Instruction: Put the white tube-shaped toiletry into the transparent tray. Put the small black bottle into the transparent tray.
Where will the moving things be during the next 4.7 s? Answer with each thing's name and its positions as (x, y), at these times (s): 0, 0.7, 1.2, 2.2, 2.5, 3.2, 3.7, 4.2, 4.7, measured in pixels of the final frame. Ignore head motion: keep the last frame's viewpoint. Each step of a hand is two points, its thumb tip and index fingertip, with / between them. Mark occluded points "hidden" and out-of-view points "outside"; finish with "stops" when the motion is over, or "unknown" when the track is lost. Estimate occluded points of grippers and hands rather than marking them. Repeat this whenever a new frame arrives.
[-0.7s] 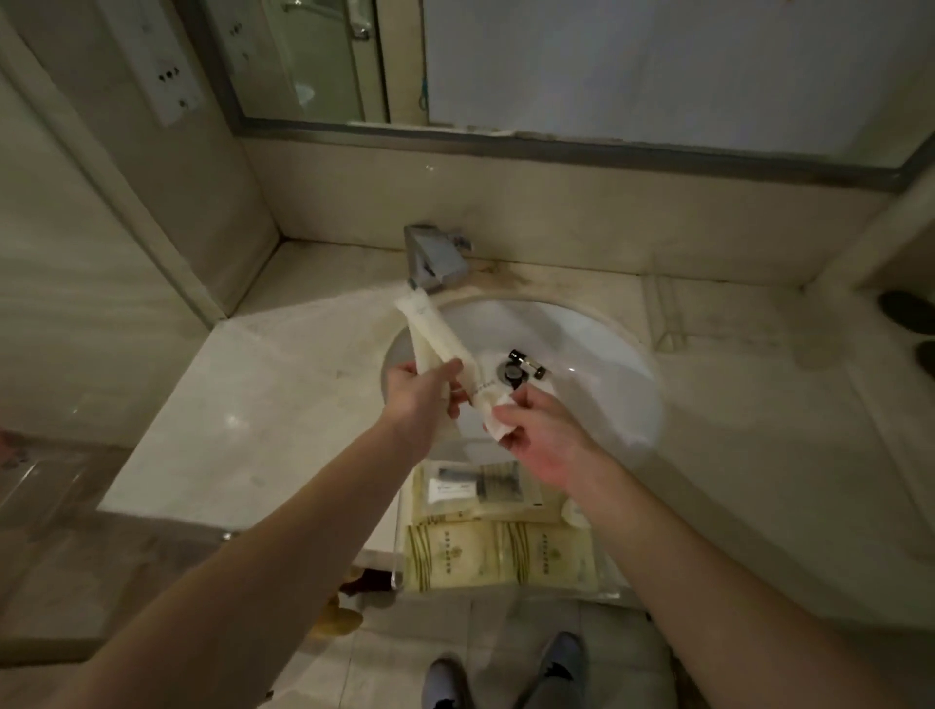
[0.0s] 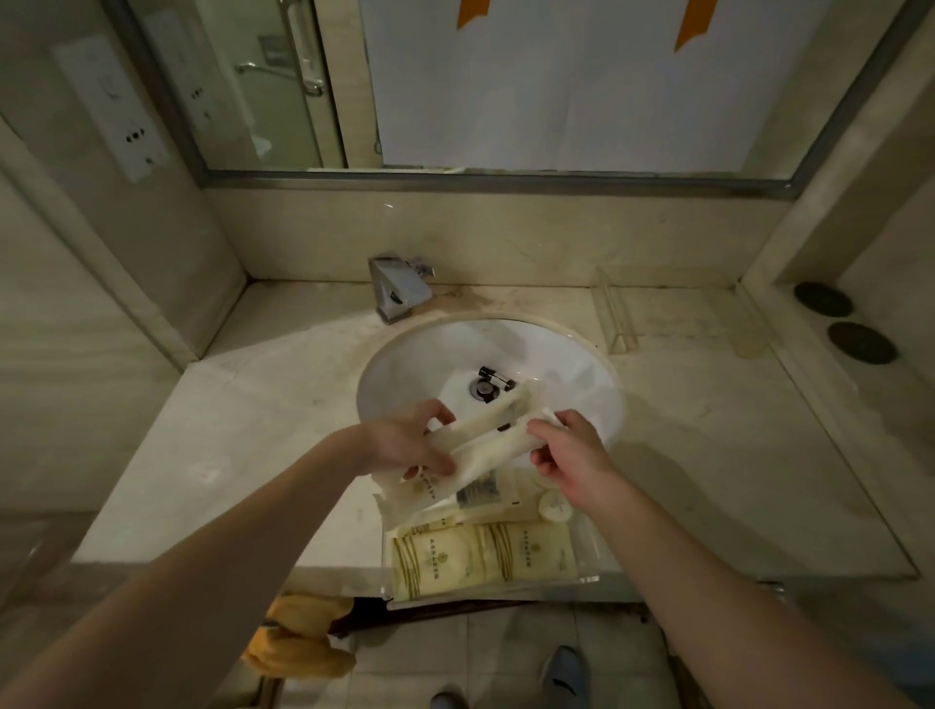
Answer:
white tube-shaped toiletry packet: (456, 431) (455, 462) (484, 459) (479, 463) stops
white tube-shaped toiletry packet: (467, 466) (479, 535) stops
small black bottle with label: hidden (496, 410) (496, 410) (496, 410) (496, 410) (500, 407) (486, 403) (481, 354) (464, 400)
small black bottle with label: (498, 379) (498, 379) (498, 379) (498, 379) (498, 379) (503, 370) (494, 376) (516, 343) (518, 398)
left hand: (448, 474)/(453, 429) (442, 479)/(457, 463) (439, 461)/(449, 452) (446, 468)/(441, 466) (448, 427)/(435, 439) (499, 398)/(486, 410) (492, 396)/(489, 400) (480, 346)/(494, 345) (459, 399)/(471, 386)
right hand: (528, 427)/(535, 425) (530, 513)/(559, 485) (541, 440)/(543, 445) (516, 459)/(528, 457) (530, 418)/(541, 425) (514, 370)/(515, 372) (496, 377)/(497, 372) (508, 331)/(508, 333) (527, 366)/(523, 393)

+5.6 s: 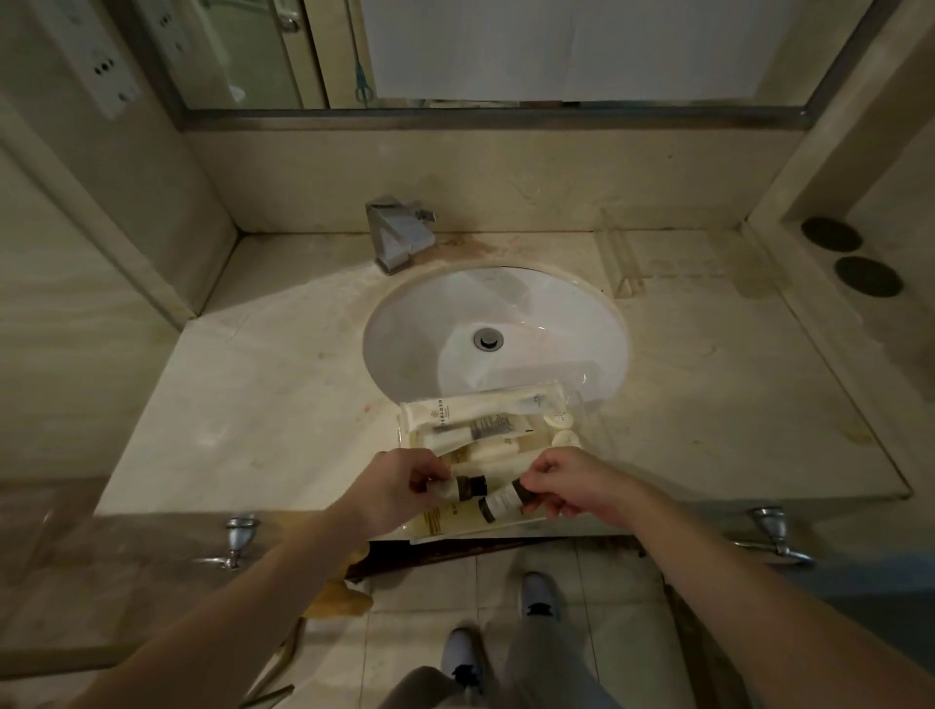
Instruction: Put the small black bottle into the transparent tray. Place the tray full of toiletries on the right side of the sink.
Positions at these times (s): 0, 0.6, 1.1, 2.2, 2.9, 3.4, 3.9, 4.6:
small black bottle with label: (454, 488) (452, 518) (449, 519) (513, 474) stops
small black bottle with label: (507, 500) (513, 506) (512, 507) (582, 474) stops
transparent toiletry tray: (494, 456) (494, 456) (494, 456) (581, 429) (682, 351) (675, 333) (673, 318) (669, 293)
left hand: (442, 496)/(448, 477) (444, 526)/(454, 502) (439, 532)/(448, 497) (505, 430)/(506, 433) (639, 337)/(646, 336) (636, 315)/(644, 314) (632, 301)/(639, 303) (656, 320)/(615, 272)
right hand: (522, 480)/(525, 483) (531, 507)/(528, 490) (533, 512)/(525, 495) (688, 441)/(694, 463) (795, 355)/(785, 369) (780, 334)/(771, 345) (776, 312)/(769, 322) (771, 294)/(769, 304)

